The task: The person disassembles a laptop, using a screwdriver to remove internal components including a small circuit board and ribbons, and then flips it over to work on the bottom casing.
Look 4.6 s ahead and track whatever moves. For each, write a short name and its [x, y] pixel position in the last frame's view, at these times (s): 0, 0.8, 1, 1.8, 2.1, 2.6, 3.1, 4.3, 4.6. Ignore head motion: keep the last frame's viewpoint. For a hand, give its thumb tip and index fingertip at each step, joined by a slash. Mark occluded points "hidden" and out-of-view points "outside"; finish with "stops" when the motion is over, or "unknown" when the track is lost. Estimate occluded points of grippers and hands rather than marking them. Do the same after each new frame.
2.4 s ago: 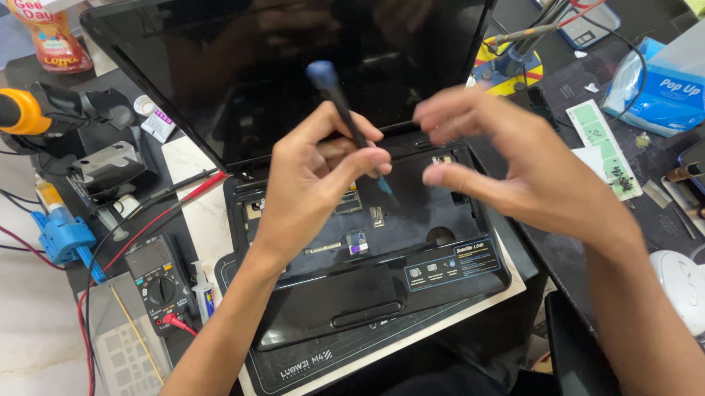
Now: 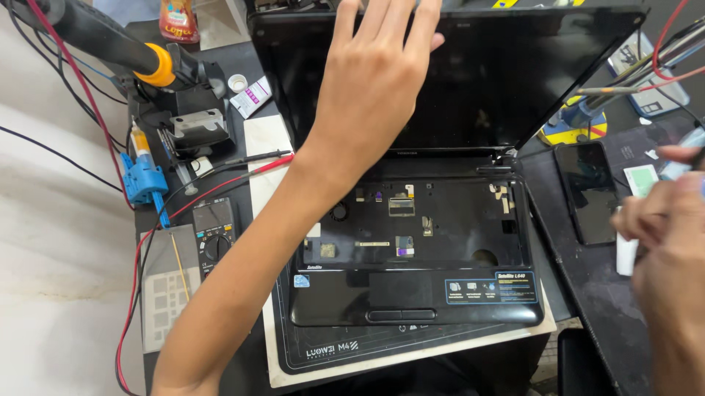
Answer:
black Toshiba laptop: [410, 181] [446, 226] [436, 236] [410, 247] [411, 247] [415, 239] [429, 219] [438, 116] [438, 109]
black screwdriver with blue cap: [696, 171] hidden hidden [462, 337] [466, 337] [488, 325] [523, 305] [659, 110] [684, 91]
left hand: [433, 44]/outside [416, 245]/[435, 199] [412, 323]/[425, 283] [392, 340]/[408, 319] [383, 331]/[399, 304] [390, 333]/[399, 300] [295, 285]/[309, 232] [303, 129]/[269, 90] [305, 119]/[273, 80]

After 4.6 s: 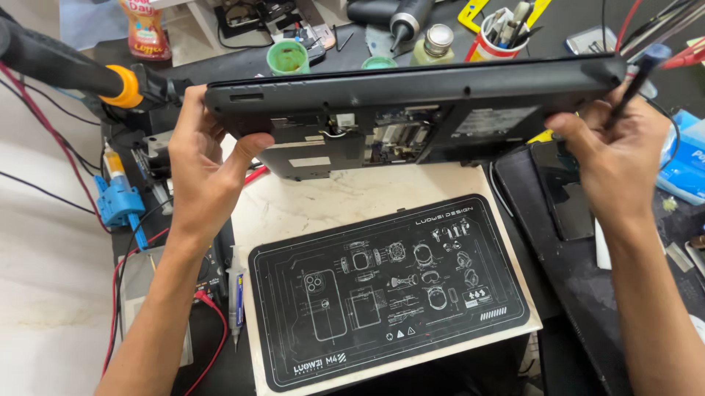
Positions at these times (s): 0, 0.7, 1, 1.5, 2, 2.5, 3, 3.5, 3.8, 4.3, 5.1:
black Toshiba laptop: [405, 121] [402, 221] [398, 225] [390, 227] [396, 224] [398, 224] [386, 222] stops
black screwdriver with blue cap: [630, 93] [572, 151] [524, 160] [501, 174] [507, 170] [516, 166] [563, 187] [607, 256] [599, 266] [614, 268] [634, 287]
red and black multimeter probes: [253, 174] [253, 174] [253, 174] [253, 174] [237, 151] [247, 134] stops
left hand: [278, 137]/[244, 101] [286, 184]/[286, 165] [291, 177]/[274, 163] [298, 176]/[273, 168] [300, 177]/[276, 162] [288, 161]/[278, 148] [363, 181]/[360, 153] [540, 268]/[556, 247] [553, 279]/[561, 264] [568, 285]/[571, 273] [566, 296]/[573, 294]
right hand: [548, 119]/[571, 120] [532, 172]/[535, 181] [507, 171]/[514, 183] [491, 184]/[504, 174] [494, 183]/[495, 177] [499, 184]/[498, 175] [558, 194]/[563, 181] [596, 266]/[679, 243] [575, 283]/[630, 256] [587, 280]/[677, 263] [602, 298]/[689, 273]

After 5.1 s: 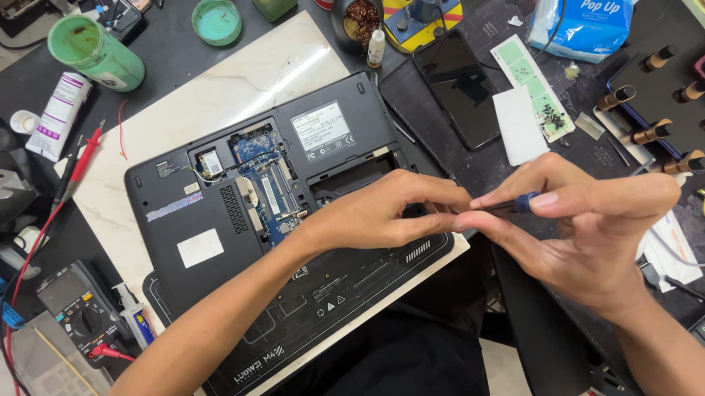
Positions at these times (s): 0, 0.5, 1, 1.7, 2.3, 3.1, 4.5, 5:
black screwdriver with blue cap: [501, 206] [492, 211] [493, 211] [493, 223] [507, 214] [496, 216] [498, 220] [527, 193]
left hand: [456, 226]/[469, 218] [472, 219]/[493, 211] [476, 227]/[493, 210] [474, 237]/[479, 206] [478, 240]/[480, 202] [480, 237]/[507, 184] [482, 238]/[493, 205] [411, 223]/[414, 179]
right hand: [480, 224]/[544, 177] [520, 229]/[547, 199] [519, 223]/[547, 200] [497, 257]/[543, 211] [492, 238]/[541, 208] [495, 255]/[545, 213] [494, 249]/[536, 210] [583, 194]/[588, 164]

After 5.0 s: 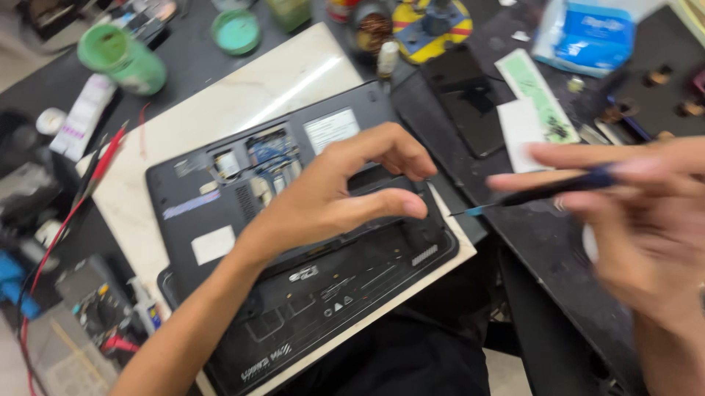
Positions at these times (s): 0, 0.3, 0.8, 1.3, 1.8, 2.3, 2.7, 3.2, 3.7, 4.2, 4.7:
black screwdriver with blue cap: [534, 192] [476, 207] [192, 302] [178, 296] [162, 311] [153, 321] [172, 335] [145, 327] [149, 329] [148, 328] [145, 304]
left hand: [422, 216]/[425, 176] [270, 248]/[270, 221] [179, 337]/[186, 284] [194, 316]/[206, 286] [193, 310]/[202, 284] [201, 311]/[206, 291] [217, 329]/[193, 295] [190, 342]/[183, 307] [197, 318]/[187, 296] [208, 330]/[188, 292] [215, 321]/[197, 286]
right hand: [588, 194]/[593, 165] [508, 194]/[511, 178] [218, 291]/[211, 263] [192, 299]/[185, 266] [184, 313]/[161, 292] [164, 330]/[150, 317] [179, 352]/[165, 327] [175, 331]/[145, 321] [175, 340]/[152, 317] [169, 334]/[142, 314] [177, 285]/[138, 257]

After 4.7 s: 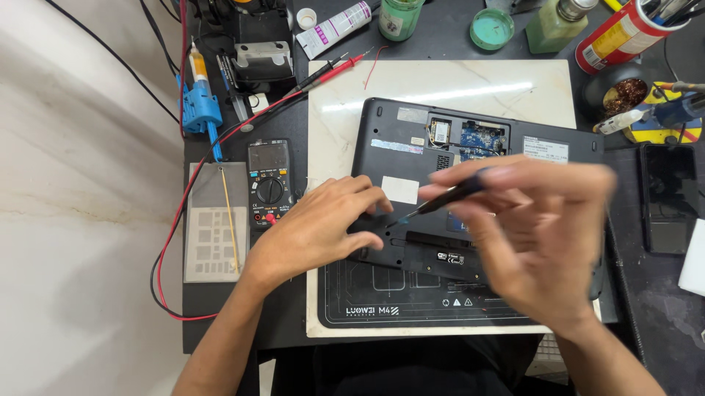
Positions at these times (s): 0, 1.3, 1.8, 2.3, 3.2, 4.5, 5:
black screwdriver with blue cap: [438, 201] [465, 227] [452, 248] [436, 249] [429, 262] [434, 272] [444, 277]
left hand: [384, 249]/[382, 212] [418, 256]/[397, 237] [406, 261]/[396, 241] [410, 267]/[430, 248] [430, 273]/[448, 237] [429, 290]/[430, 257] [428, 300]/[431, 265]
right hand: [461, 202]/[504, 163] [482, 229]/[534, 194] [460, 261]/[510, 231] [430, 270]/[461, 243] [436, 291]/[452, 271] [431, 314]/[455, 273] [440, 298]/[469, 275]

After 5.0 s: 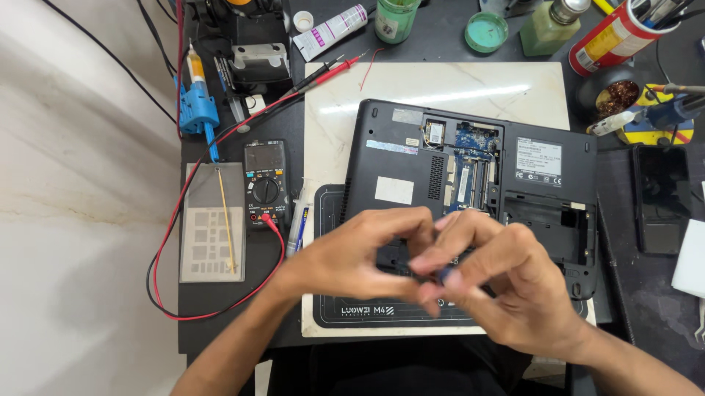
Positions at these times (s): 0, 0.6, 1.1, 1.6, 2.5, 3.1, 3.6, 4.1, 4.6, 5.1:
black screwdriver with blue cap: [436, 276] [430, 279] [429, 271] [431, 246] [428, 253] [429, 252] [436, 259] [500, 196] [483, 195] [454, 211]
left hand: [421, 299]/[423, 264] [426, 294]/[431, 265] [430, 289]/[422, 252] [378, 281]/[386, 241] [386, 274]/[390, 245] [386, 273]/[390, 247] [384, 272]/[389, 250] [391, 239]/[383, 233] [416, 267]/[394, 228] [390, 233]/[391, 201]
right hand: [432, 297]/[459, 274] [431, 310]/[459, 285] [426, 299]/[449, 267] [436, 267]/[469, 232] [428, 276]/[459, 245] [437, 284]/[454, 249] [445, 277]/[473, 244] [526, 193]/[604, 154] [505, 197]/[564, 156] [465, 219]/[531, 185]

